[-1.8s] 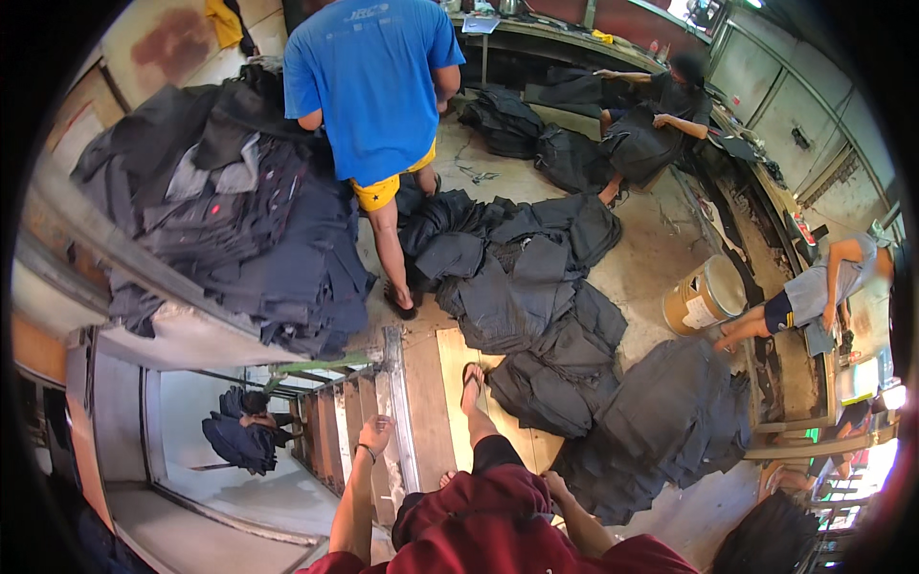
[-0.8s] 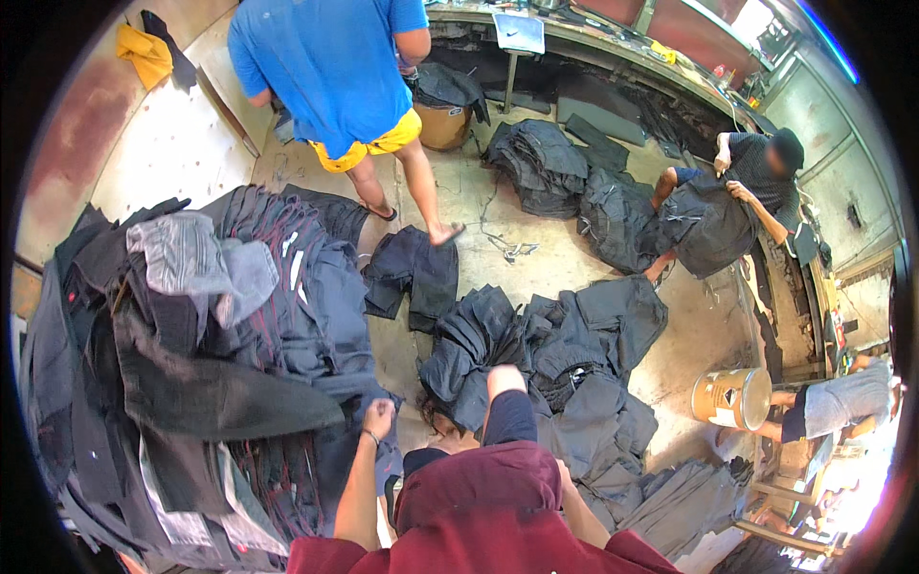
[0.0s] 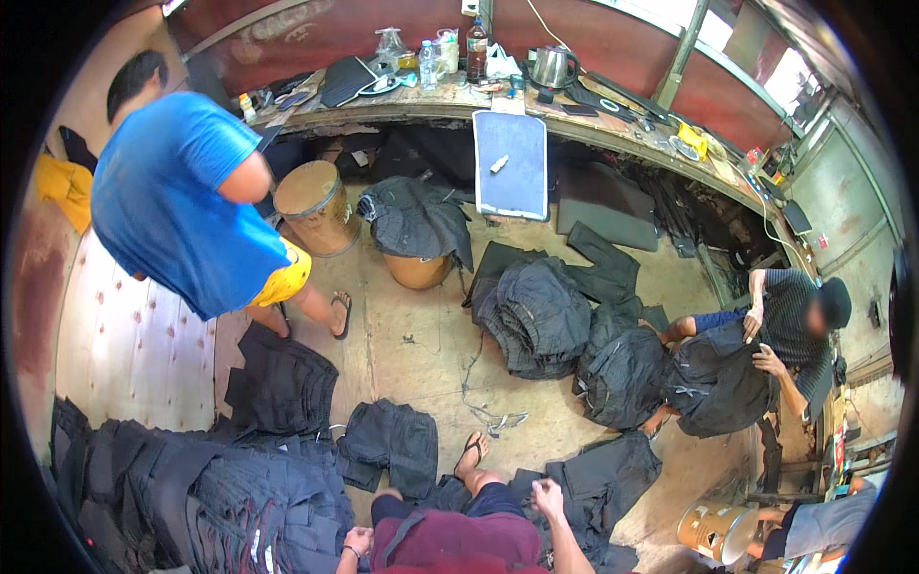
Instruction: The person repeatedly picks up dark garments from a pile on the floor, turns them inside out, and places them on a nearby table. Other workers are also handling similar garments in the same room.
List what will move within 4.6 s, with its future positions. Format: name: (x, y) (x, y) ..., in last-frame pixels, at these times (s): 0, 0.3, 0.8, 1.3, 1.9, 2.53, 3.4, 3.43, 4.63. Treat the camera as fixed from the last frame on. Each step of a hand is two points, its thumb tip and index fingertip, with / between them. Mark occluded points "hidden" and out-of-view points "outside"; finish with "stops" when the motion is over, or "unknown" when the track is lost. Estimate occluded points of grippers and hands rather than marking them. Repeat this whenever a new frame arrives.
small knife with white handle: (498, 164) (498, 164) (498, 164) (515, 142) (511, 127) stops
bundle of dark shorts: (416, 220) (416, 220) (416, 220) (416, 220) (411, 217) (421, 153) (482, 322) (483, 326) (537, 255)
left hand: (370, 527)/(367, 531) (361, 444)/(364, 448) (373, 292)/(370, 295) (389, 267)/(381, 272) (404, 240)/(375, 244) (426, 177)/(419, 177) (447, 311)/(452, 325) (447, 310)/(454, 324) (475, 241)/(480, 254)
right hand: (532, 485)/(532, 490) (491, 355)/(496, 352) (497, 181)/(512, 184) (517, 150)/(526, 154) (511, 139)/(535, 125) (424, 160)/(448, 163) (470, 344)/(472, 366) (469, 347)/(472, 367) (461, 330)/(471, 338)

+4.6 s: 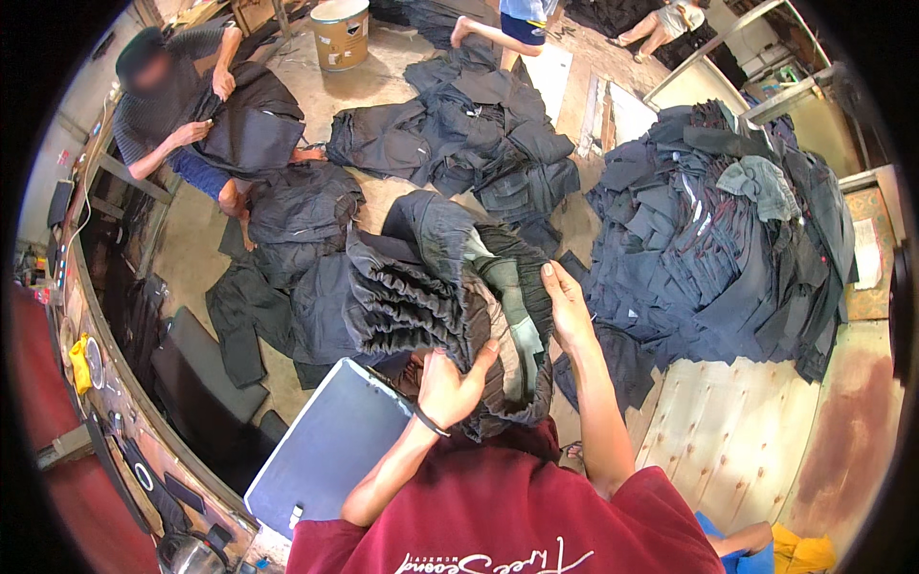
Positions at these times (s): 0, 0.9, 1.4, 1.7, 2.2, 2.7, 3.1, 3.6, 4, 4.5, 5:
bundle of dark shorts: (416, 301) (467, 314) (468, 288) (464, 287) (499, 300) (501, 292) (523, 302) (520, 310) (468, 323) (448, 305) (497, 308)
dark shorts: (495, 294) (524, 308) (663, 369) (660, 377) (639, 366) (639, 366) (639, 366) (639, 366) hidden hidden hidden
dark shorts: hidden hidden hidden hidden hidden (583, 292) (596, 286) (611, 293) (634, 337) (666, 358) (647, 364)
left hand: (492, 347)/(482, 336) (472, 301)/(482, 306) (457, 285)/(456, 284) (466, 281)/(461, 279) (513, 297)/(511, 292) (528, 293)/(520, 290) (580, 317)/(561, 298) (518, 302)/(511, 302) (447, 299)/(444, 296) (452, 302)/(445, 309) (510, 301)/(502, 298)
right hand: (546, 266)/(528, 263) (537, 311)/(534, 298) (691, 392)/(692, 386) (669, 374)/(671, 374) (550, 320)/(554, 283) (587, 283)/(576, 268) (594, 289)/(576, 292) (595, 294)/(587, 286) (661, 341)/(662, 338) (635, 341)/(641, 343) (535, 317)/(529, 280)

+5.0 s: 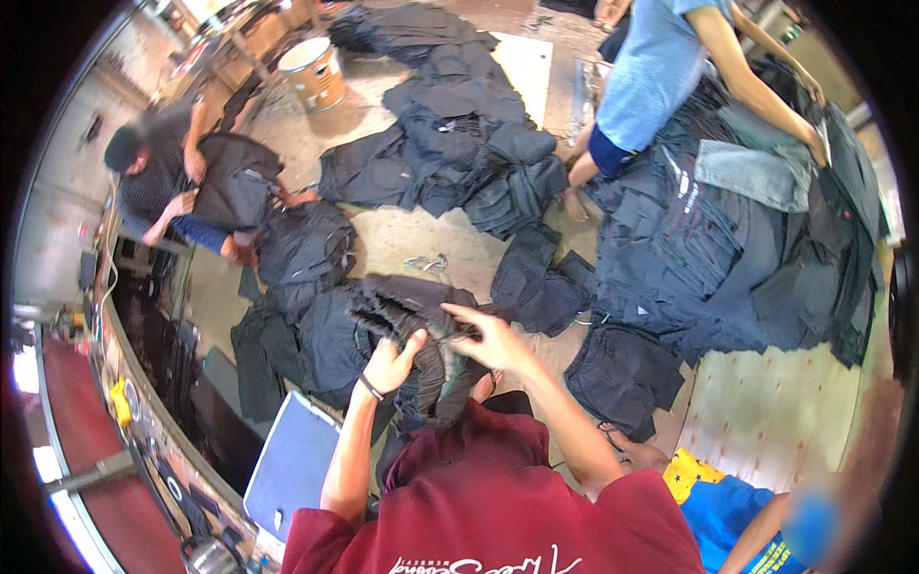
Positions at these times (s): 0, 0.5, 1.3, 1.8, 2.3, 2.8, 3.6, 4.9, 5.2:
bundle of dark shorts: (416, 337) (380, 343) (418, 371) (418, 343) (452, 318) (458, 308) (621, 357) hidden hidden
dark shorts: hidden (446, 317) (615, 365) (630, 374) (630, 374) (630, 374) hidden hidden hidden
left hand: (419, 331)/(422, 327) (432, 370)/(421, 367) (390, 346)/(392, 342) (429, 350)/(432, 343) (413, 327)/(403, 307) (467, 367)/(444, 332) (422, 415)/(417, 417) (466, 504)/(489, 506) (458, 504)/(479, 509)
right hand: (454, 343)/(451, 305) (496, 310)/(484, 291) (654, 365)/(657, 352) (550, 345)/(560, 336) (507, 312)/(502, 297) (510, 312)/(504, 301) (630, 374)/(636, 369) (474, 363)/(477, 351) (467, 366)/(467, 354)

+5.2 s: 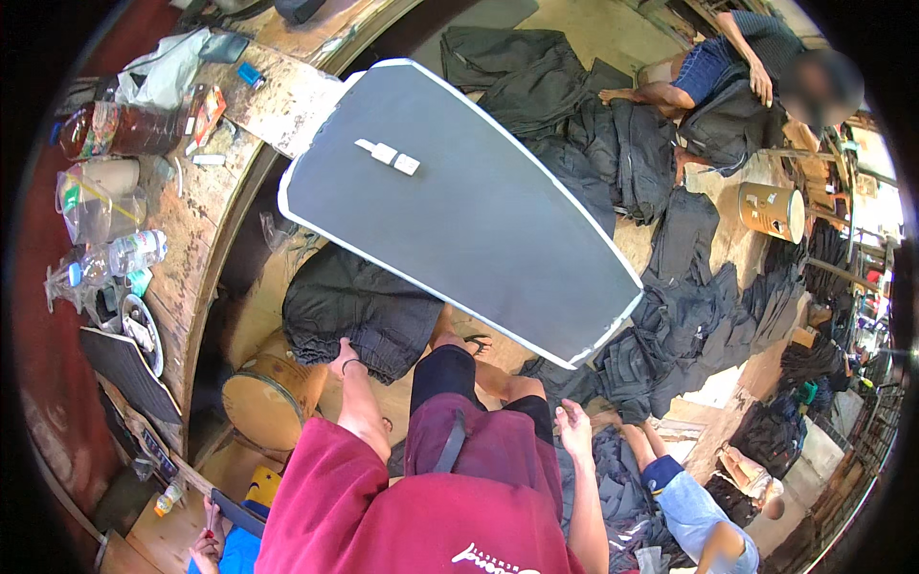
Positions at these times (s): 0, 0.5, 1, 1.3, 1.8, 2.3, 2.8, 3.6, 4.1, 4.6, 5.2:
bundle of dark shorts: (359, 313) (364, 321) (547, 336) (619, 394) (681, 414) (696, 396) (629, 376) (618, 392) (643, 430) (639, 447) (606, 425)
dark shorts: hidden hidden hidden hidden hidden (723, 493) (689, 481) (519, 553) (553, 546) (553, 546) hidden
dark shorts: hidden hidden hidden hidden hidden hidden hidden hidden hidden (614, 464) (509, 549)
left hand: (347, 337)/(339, 358) (350, 340)/(345, 334) (545, 368)/(502, 347) (607, 417)/(607, 399) (675, 445)/(682, 422) (683, 444)/(693, 425) (636, 370)/(631, 351) (629, 385)/(634, 370) (634, 442)/(641, 437) (630, 474)/(636, 460) (643, 412)/(636, 390)
right hand: (559, 409)/(563, 400) (556, 411)/(559, 405) (560, 404)/(579, 386) (597, 431)/(620, 414) (644, 452)/(663, 437) (667, 458)/(670, 442) (626, 431)/(635, 422) (508, 537)/(508, 541) (611, 460)/(624, 447) (606, 488)/(605, 475) outside

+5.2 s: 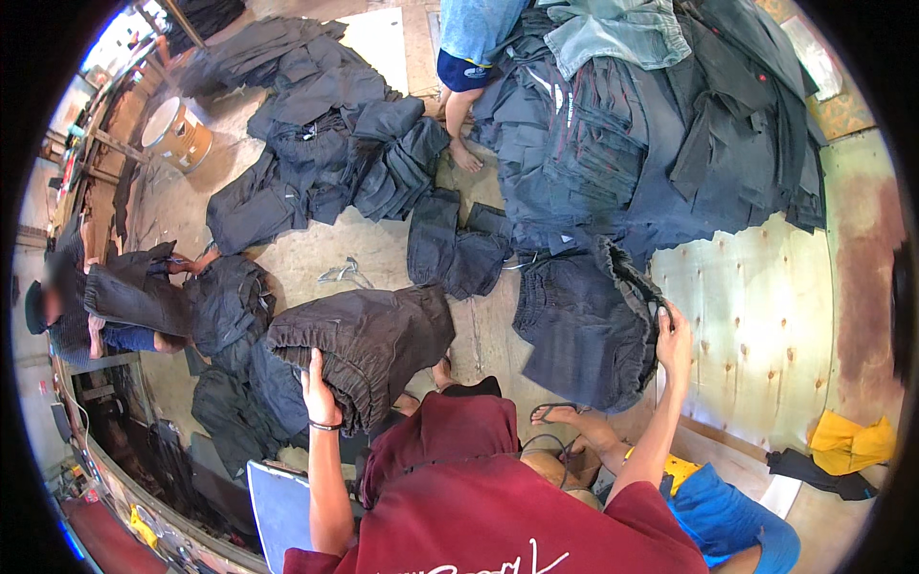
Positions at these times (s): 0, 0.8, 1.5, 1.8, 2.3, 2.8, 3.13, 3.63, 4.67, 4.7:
bundle of dark shorts: (362, 352) (347, 337) (348, 361) (379, 367) (348, 353) (347, 296) (398, 303) (443, 325) (452, 244) (452, 244)
dark shorts: (600, 327) (564, 314) stops
dark shorts: hidden (362, 334) (424, 293) (430, 253) (436, 250) (436, 250) (436, 250) (436, 250) hidden hidden
left hand: (313, 354)/(315, 346) (334, 365)/(316, 349) (327, 364)/(317, 353) (335, 383)/(326, 371) (323, 377)/(308, 361) (315, 403)/(283, 366) (346, 398)/(316, 365) (372, 380)/(359, 363) (427, 476)/(431, 478) (429, 475)/(434, 477)
right hand: (660, 309)/(662, 299) (381, 335)/(367, 303) (448, 245)/(440, 233) (457, 246)/(454, 229) (353, 375)/(342, 339) (376, 301)/(372, 294) (387, 276)/(382, 273) (487, 311)/(479, 299) (425, 337)/(421, 330) (425, 337)/(422, 330)

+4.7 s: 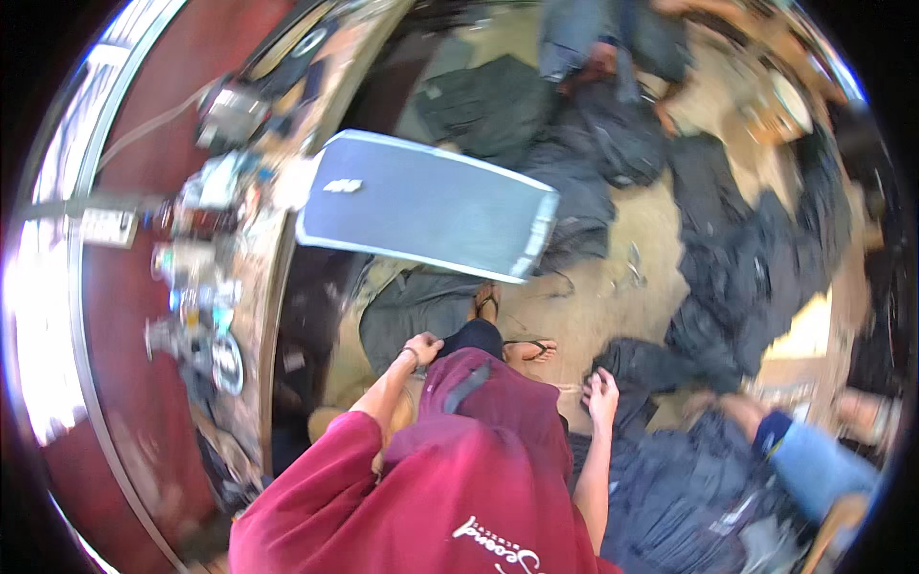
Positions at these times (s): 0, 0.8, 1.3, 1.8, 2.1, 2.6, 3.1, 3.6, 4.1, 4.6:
bundle of dark shorts: (409, 316) (414, 331) (390, 299) (543, 302) (622, 349) (671, 392) (651, 344) (690, 338) (700, 335) (626, 326)
left hand: (440, 343)/(433, 343) (422, 359)/(436, 369) (404, 319)/(388, 315) (546, 365)/(549, 341) (558, 360)/(553, 353) (586, 360)/(599, 336) (641, 345)/(635, 321) (660, 321)/(683, 315) (664, 360)/(697, 329) (622, 286)/(635, 284)
right hand: (593, 378)/(596, 371) (580, 361)/(587, 358) (530, 347)/(542, 336) (557, 329)/(579, 325) (632, 379)/(636, 375) (662, 387)/(676, 395) (641, 370)/(671, 356) (680, 395)/(695, 379) (687, 405)/(688, 385) (644, 370)/(657, 359)

